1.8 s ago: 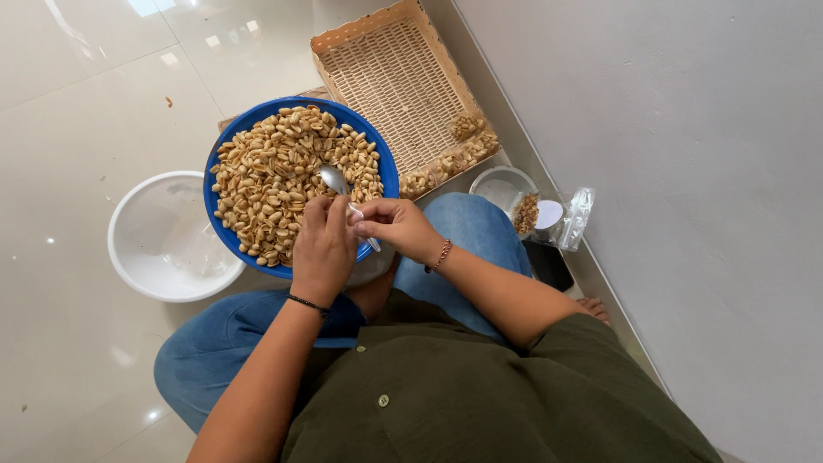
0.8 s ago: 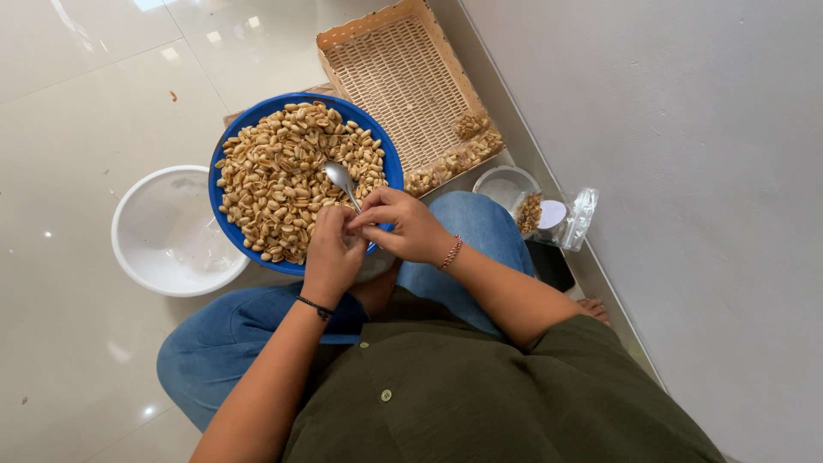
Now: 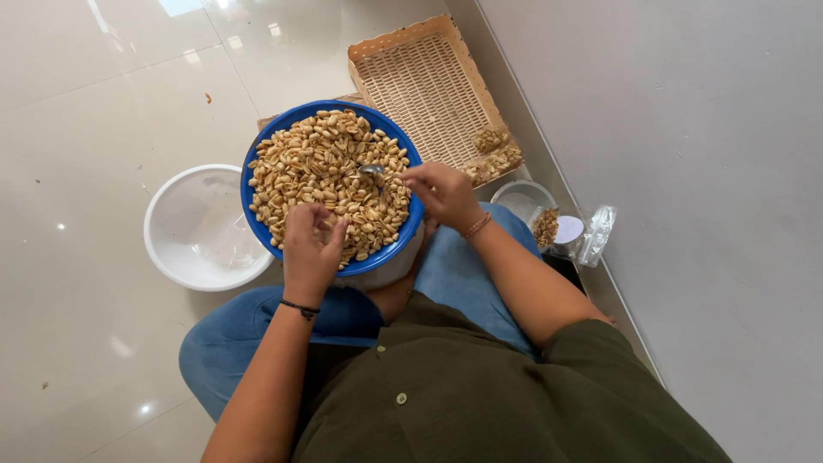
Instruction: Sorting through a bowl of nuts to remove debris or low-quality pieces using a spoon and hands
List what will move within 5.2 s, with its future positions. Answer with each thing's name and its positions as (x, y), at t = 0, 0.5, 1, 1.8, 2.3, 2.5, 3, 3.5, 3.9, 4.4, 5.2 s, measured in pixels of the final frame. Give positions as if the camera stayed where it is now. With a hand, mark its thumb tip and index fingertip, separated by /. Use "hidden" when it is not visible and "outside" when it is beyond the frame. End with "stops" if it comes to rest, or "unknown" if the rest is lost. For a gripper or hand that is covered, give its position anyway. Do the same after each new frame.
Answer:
metal spoon: (392, 174) (395, 173) (421, 162) (368, 207) (421, 161) (397, 175) (402, 172) (416, 165) (410, 174) (418, 167) (421, 157)
small clear plastic bag: (325, 231) (336, 226) (339, 209) (353, 213) (336, 215) (336, 215) (335, 215) (351, 210) (362, 204) (362, 201) (353, 201)
left hand: (345, 218)/(328, 218) (352, 211)/(338, 211) (350, 204)/(333, 200) (370, 204)/(349, 199) (349, 210)/(331, 205) (349, 211)/(331, 204) (346, 211)/(329, 202) (368, 210)/(344, 199) (375, 208)/(355, 187) (378, 202)/(361, 187) (364, 196)/(361, 188)
right hand: (408, 182)/(399, 175) (423, 150)/(412, 156) (458, 133)/(448, 141) (383, 203)/(374, 200) (451, 137)/(438, 149) (419, 156)/(409, 162) (433, 149)/(421, 156) (450, 134)/(439, 144) (434, 151)/(422, 161) (453, 144)/(438, 155) (459, 137)/(448, 139)

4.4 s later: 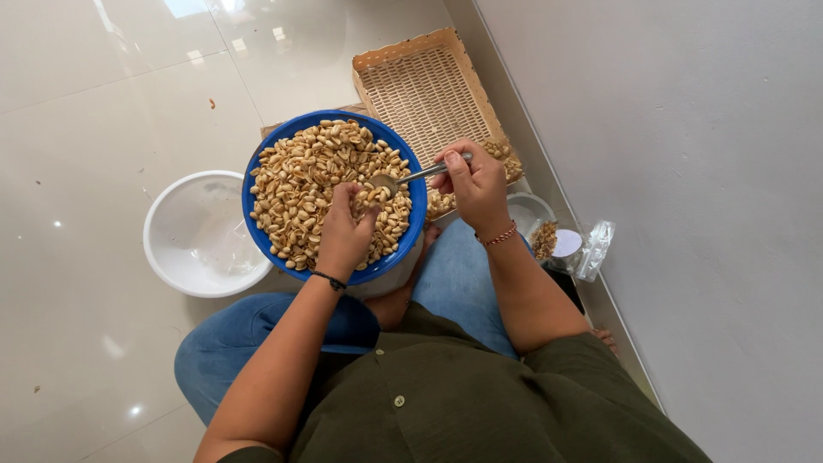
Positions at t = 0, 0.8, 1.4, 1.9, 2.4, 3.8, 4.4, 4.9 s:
metal spoon: (419, 174) (421, 164) hidden hidden hidden (387, 197) stops
small clear plastic bag: (361, 206) (353, 206) (358, 214) (368, 216) (368, 206) (363, 216) (484, 140) (484, 147)
left hand: (377, 207)/(361, 192) (364, 201)/(361, 193) (364, 218)/(365, 199) (361, 211)/(366, 204) (372, 212)/(364, 194) (373, 216)/(372, 200) (335, 226)/(329, 206) (328, 223)/(322, 204)
right hand: (453, 151)/(438, 162) (459, 144)/(448, 146) (404, 244)/(387, 223) (382, 225)/(377, 203) (384, 219)/(377, 192) (376, 216)/(376, 205) (492, 138)/(496, 140) (490, 152)/(495, 158)

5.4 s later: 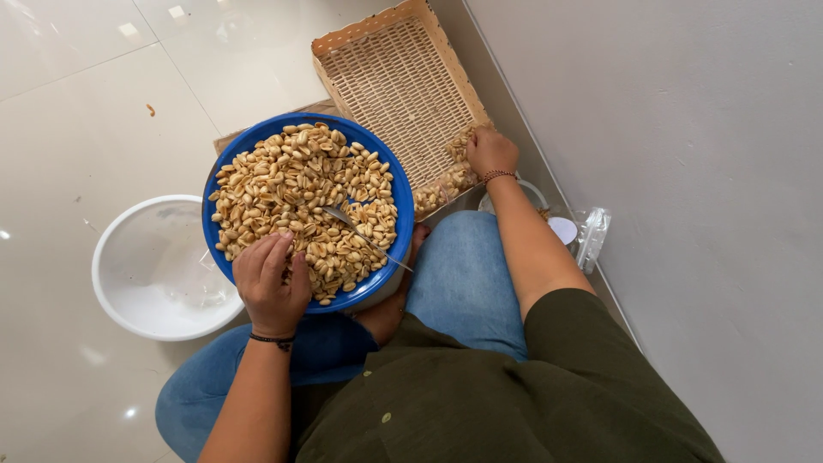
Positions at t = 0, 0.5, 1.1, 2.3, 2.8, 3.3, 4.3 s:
left hand: (301, 248)/(290, 232) (298, 248)/(289, 231) (300, 249)/(289, 232) (299, 249)/(290, 233) (176, 241)/(154, 226) (209, 263)/(205, 260) (296, 219)/(296, 213)
right hand: (473, 142)/(479, 148) (468, 135)/(469, 130) (459, 142)/(463, 134) (449, 141)/(461, 133) (470, 122)/(480, 123) (424, 189)/(426, 184) (377, 219)/(360, 210)

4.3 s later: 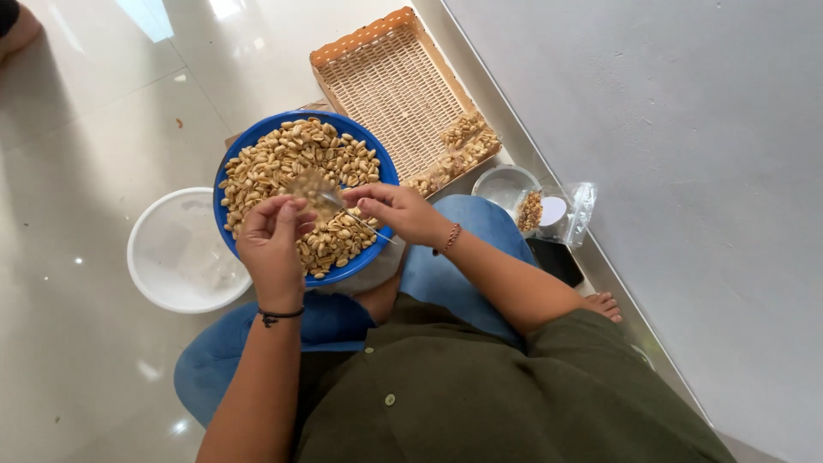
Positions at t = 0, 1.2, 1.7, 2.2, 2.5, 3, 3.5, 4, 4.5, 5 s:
small clear plastic bag: (315, 195) (335, 226) (341, 224) (347, 226) (342, 229) (330, 236) stops
left hand: (287, 205)/(287, 199) (347, 219)/(338, 223) (363, 233)/(339, 194) (337, 227)/(341, 203) (349, 228)/(336, 201) (305, 223)/(310, 210) (311, 224)/(318, 212) (337, 242)/(333, 225) (349, 247)/(334, 224) (350, 247)/(332, 225)
right hand: (361, 202)/(347, 196) (353, 214)/(345, 209) (355, 215)/(349, 218) (347, 235)/(341, 229) (348, 220)/(341, 221) (348, 229)/(346, 225) (349, 239)/(345, 226) (339, 241)/(331, 235) (348, 236)/(336, 233) (354, 225)/(342, 219)

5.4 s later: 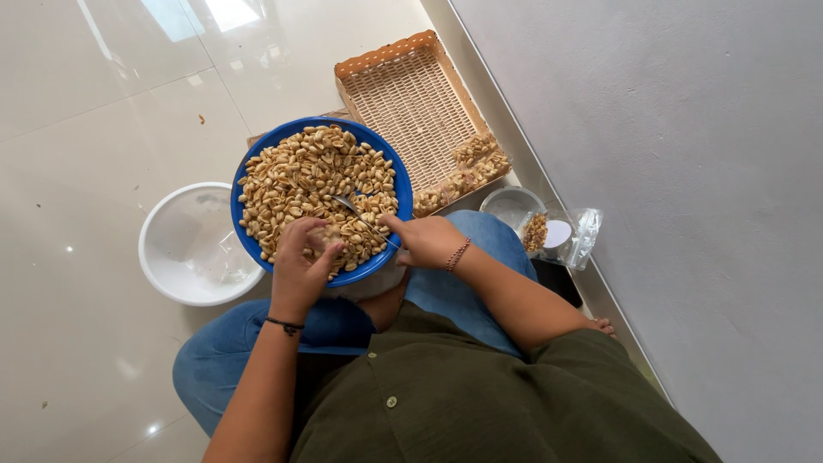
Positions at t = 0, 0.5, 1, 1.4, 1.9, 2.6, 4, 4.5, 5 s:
metal spoon: (366, 223) (375, 191) (380, 188) (399, 181) (374, 196) (337, 224) (386, 178) stops
small clear plastic bag: (321, 239) (307, 243) (312, 232) (326, 225) (340, 220) (338, 227) (329, 225) (333, 218) (315, 216)
left hand: (345, 245)/(325, 224) (328, 241)/(306, 223) (330, 232)/(307, 218) (343, 228)/(319, 213) (360, 235)/(334, 205) (349, 226)/(333, 211) (345, 230)/(320, 215) (347, 227)/(325, 208) (312, 219)/(316, 207)
right hand: (402, 256)/(385, 217) (397, 177)/(386, 181) (418, 169)/(405, 175) (432, 157)/(419, 165) (391, 168)/(383, 176) (356, 213)/(361, 212) (420, 145)/(406, 159) (423, 148)/(411, 160) (410, 173)/(406, 172)

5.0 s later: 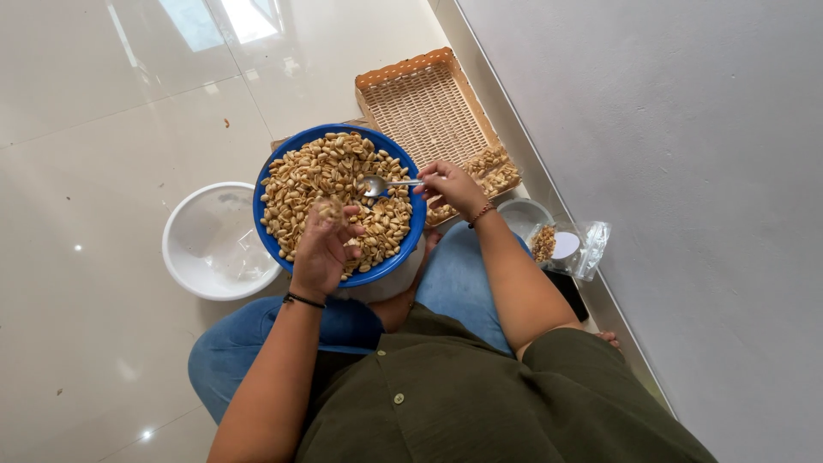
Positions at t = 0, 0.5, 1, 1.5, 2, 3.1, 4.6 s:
small clear plastic bag: (332, 215) (347, 231) (357, 224) (361, 222) (356, 220) (354, 228) (477, 172)
left hand: (329, 218)/(333, 206) (355, 236)/(355, 214) (369, 237)/(364, 230) (364, 232)/(361, 215) (365, 229)/(358, 216) (356, 223)/(356, 221) (294, 249)/(273, 227)
right hand: (424, 178)/(421, 176) (384, 217)/(372, 204) (370, 237)/(365, 211) (370, 230)/(363, 207) (368, 223)/(366, 208) (361, 237)/(363, 225) (471, 166)/(476, 160)

